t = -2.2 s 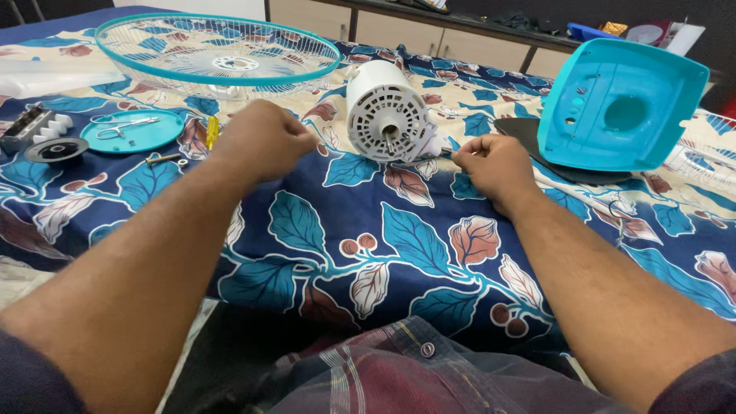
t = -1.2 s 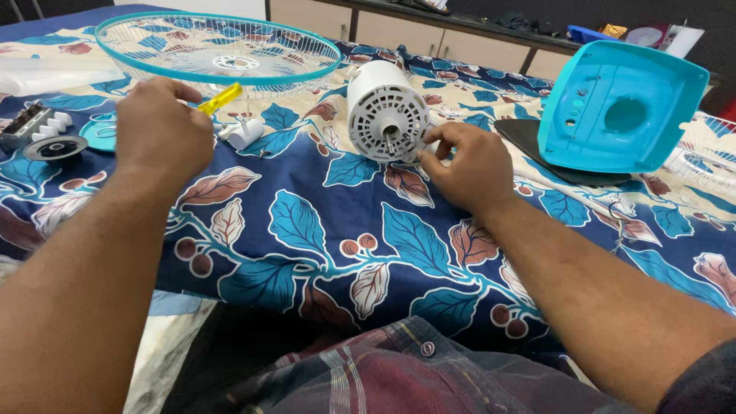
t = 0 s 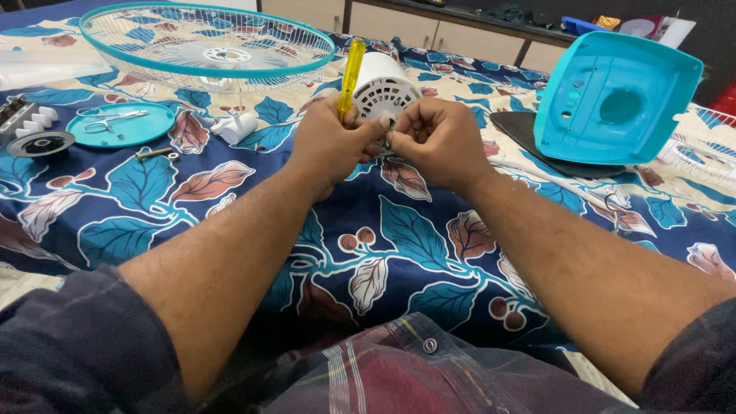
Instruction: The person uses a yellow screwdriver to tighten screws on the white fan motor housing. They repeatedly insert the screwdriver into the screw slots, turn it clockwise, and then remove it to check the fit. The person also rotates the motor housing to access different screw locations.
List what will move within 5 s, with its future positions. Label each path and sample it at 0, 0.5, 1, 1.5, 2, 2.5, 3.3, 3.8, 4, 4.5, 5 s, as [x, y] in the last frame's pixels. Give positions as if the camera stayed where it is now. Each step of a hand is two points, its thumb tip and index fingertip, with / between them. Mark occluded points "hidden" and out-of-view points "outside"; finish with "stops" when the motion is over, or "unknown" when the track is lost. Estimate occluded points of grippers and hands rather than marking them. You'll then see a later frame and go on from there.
yellow screwdriver: [348, 87] [309, 90] [315, 90] [314, 92] [299, 70] [193, 93] [182, 97] [221, 95] [211, 87] [262, 64] [421, 151]
left hand: [387, 122]/[376, 121] [358, 111]/[338, 113] [360, 117]/[336, 115] [361, 116]/[332, 114] [335, 119]/[315, 113] [222, 142]/[193, 139] [206, 162]/[190, 150] [228, 153]/[206, 131] [224, 148]/[198, 130] [272, 85]/[266, 116] [422, 159]/[398, 135]
right hand: [394, 137]/[401, 138] [406, 116]/[405, 99] [396, 108]/[400, 103] [404, 109]/[411, 104] [427, 152]/[434, 149] [419, 156]/[415, 155] [424, 151]/[420, 150] [423, 154]/[419, 153] [424, 155]/[420, 152] [440, 144]/[425, 138] [427, 131]/[412, 137]

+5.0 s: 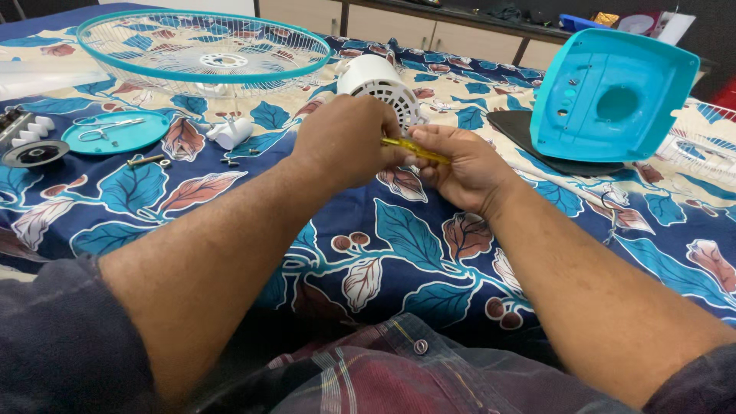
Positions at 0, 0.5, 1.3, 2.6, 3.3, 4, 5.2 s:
yellow screwdriver: [414, 149] [438, 170] stops
left hand: [414, 158]/[390, 135] [374, 120]/[387, 139] [384, 98]/[405, 104] [380, 103]/[372, 124] [382, 118]/[392, 134] [392, 115]/[401, 133] [386, 118]/[394, 129]
right hand: [419, 130]/[405, 136] [451, 147]/[454, 151] [488, 72]/[468, 90] [394, 136]/[412, 85] [396, 132]/[398, 74] [396, 127]/[406, 70] [427, 146]/[423, 132]

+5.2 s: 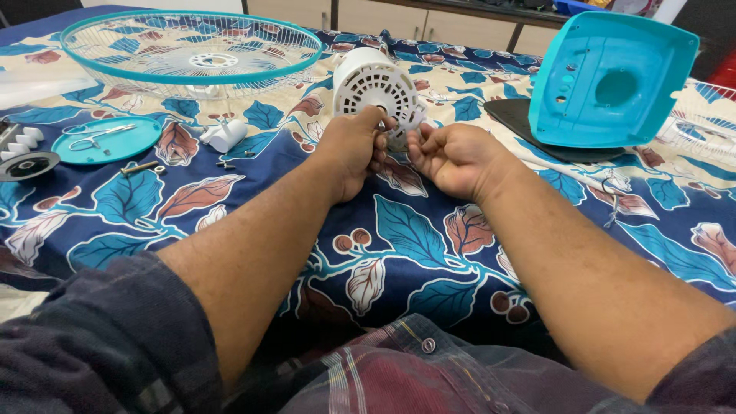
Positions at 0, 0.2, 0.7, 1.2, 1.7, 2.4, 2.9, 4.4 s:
right hand: [426, 144]/[421, 129] [424, 132]/[413, 122] [419, 118]/[408, 121] [419, 121]/[406, 127] [421, 101]/[419, 107] [391, 97]/[395, 94] [390, 97]/[393, 105] [460, 182]/[461, 170]

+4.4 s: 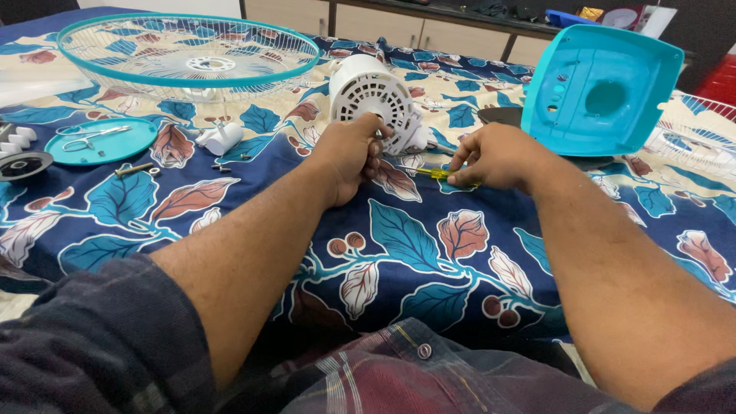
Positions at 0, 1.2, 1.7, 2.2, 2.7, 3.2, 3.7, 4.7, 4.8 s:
yellow screwdriver: [439, 174] [397, 153] [402, 151] [405, 140] [405, 140] [407, 138] [410, 141] [414, 128] [414, 131]
right hand: [453, 187]/[454, 175] [400, 154]/[391, 165] [409, 145]/[396, 154] [409, 120]/[401, 129] [408, 125]/[399, 137] [404, 120]/[402, 133] [419, 118]/[401, 136] [411, 106]/[400, 119] [410, 108]/[399, 118]

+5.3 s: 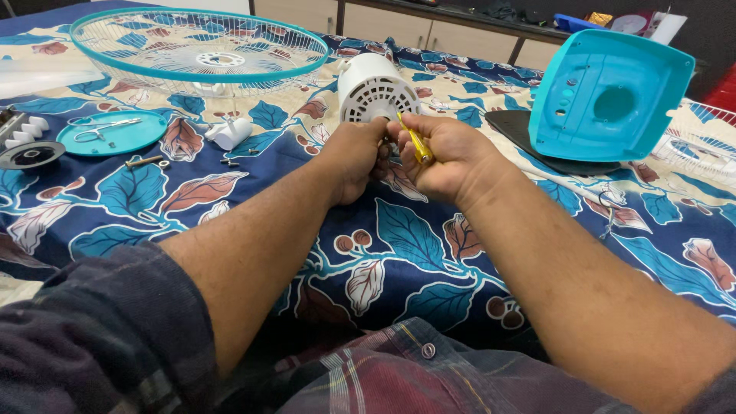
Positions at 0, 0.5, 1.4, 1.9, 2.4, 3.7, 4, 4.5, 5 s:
yellow screwdriver: [414, 137] [418, 137] [419, 139] [419, 139] [421, 143] [471, 154] [463, 159] [468, 157] [461, 164]
left hand: [388, 125]/[394, 139] [389, 128]/[395, 141] [391, 126]/[396, 141] [391, 128]/[397, 141] [389, 127]/[396, 142] [236, 137]/[238, 138] [247, 148]/[246, 147] [251, 147]/[241, 150] [392, 137]/[388, 149]
right hand: [407, 111]/[396, 123] [399, 127]/[404, 130] [410, 115]/[399, 125] [410, 119]/[410, 127] [414, 116]/[409, 129] [462, 152]/[460, 148] [448, 161]/[448, 155] [455, 157]/[455, 154] [436, 154]/[458, 138]

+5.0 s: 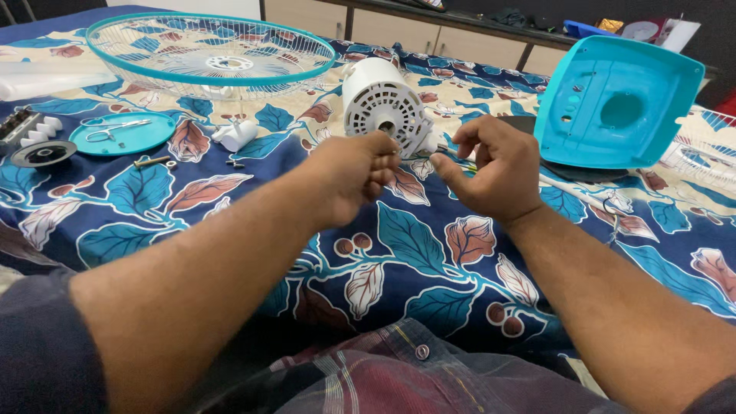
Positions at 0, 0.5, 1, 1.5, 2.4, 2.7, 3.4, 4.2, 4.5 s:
left hand: [395, 143]/[391, 155] [421, 158]/[427, 168] [408, 162]/[411, 174] [213, 138]/[210, 134] [227, 172]/[218, 168] [229, 176]/[214, 171] [227, 173]/[219, 175] [231, 169]/[214, 169] [291, 151]/[279, 164]
right hand: [439, 160]/[461, 145] [427, 169]/[428, 155] [428, 158]/[441, 156] [443, 175]/[461, 169] [441, 175]/[459, 169] [441, 177]/[460, 171] [442, 176]/[460, 170] [441, 176]/[460, 171] [443, 176]/[461, 164]

